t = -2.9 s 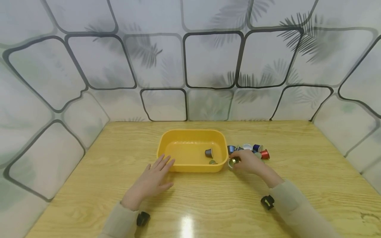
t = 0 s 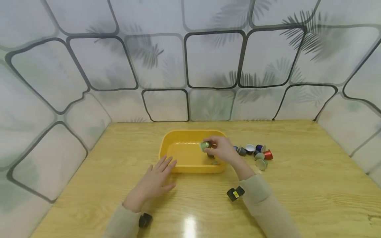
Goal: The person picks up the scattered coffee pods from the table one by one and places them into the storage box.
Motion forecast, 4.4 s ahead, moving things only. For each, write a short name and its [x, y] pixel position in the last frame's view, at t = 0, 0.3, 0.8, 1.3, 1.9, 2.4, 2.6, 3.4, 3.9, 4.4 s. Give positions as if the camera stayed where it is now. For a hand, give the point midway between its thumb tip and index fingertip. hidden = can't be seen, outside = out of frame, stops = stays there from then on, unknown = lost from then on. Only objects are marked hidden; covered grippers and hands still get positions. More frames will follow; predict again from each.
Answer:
green coffee pod: [205, 146] [205, 148] [205, 151] [203, 154] [201, 163] stops
right hand: [203, 146] [202, 148] [203, 151] [201, 153] [200, 151] [199, 149] [198, 148] [217, 149] [237, 148] [253, 149]

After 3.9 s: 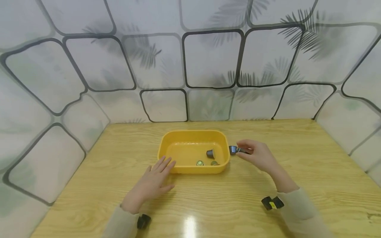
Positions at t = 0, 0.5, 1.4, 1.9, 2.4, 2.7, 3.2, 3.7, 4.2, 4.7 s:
right hand: [236, 148] [253, 148] [256, 150] [256, 155] [256, 163] [257, 167] [260, 169] [259, 169] [257, 162] [259, 158]

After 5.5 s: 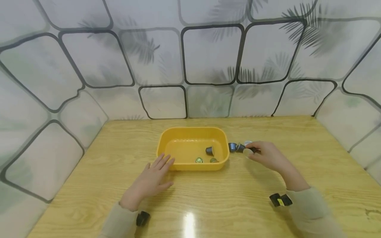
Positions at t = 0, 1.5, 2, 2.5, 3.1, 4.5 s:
olive-gold coffee pod: [249, 153] [203, 148] [199, 145] [207, 157] stops
right hand: [246, 151] [199, 148] [196, 146] [197, 145] [202, 143] [228, 141]

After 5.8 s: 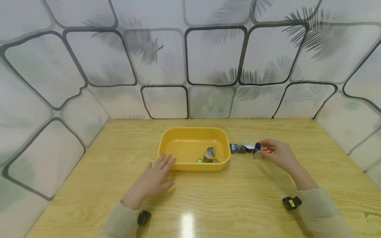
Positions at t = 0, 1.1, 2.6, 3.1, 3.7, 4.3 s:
blue coffee pod: [258, 153] [257, 153] [254, 155] [254, 149] [247, 145] [230, 143]
right hand: [258, 148] [254, 150] [252, 155] [251, 150] [244, 145] [226, 143]

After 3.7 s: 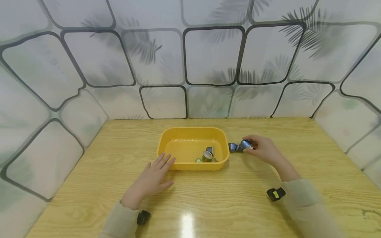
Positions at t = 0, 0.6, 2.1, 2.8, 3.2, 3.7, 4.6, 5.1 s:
blue coffee pod: [246, 145] [229, 142] [217, 156] stops
right hand: [243, 144] [225, 142] [219, 145] [226, 144] [231, 144] [239, 144] [254, 145] [259, 144]

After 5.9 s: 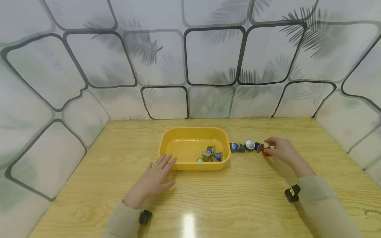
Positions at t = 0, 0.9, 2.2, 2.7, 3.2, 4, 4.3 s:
red coffee pod: [267, 152] [267, 154] [265, 150] [263, 149] [253, 147] [229, 143] [221, 144]
right hand: [263, 146] [264, 156] [261, 152] [259, 150] [250, 148] [226, 145] [218, 146]

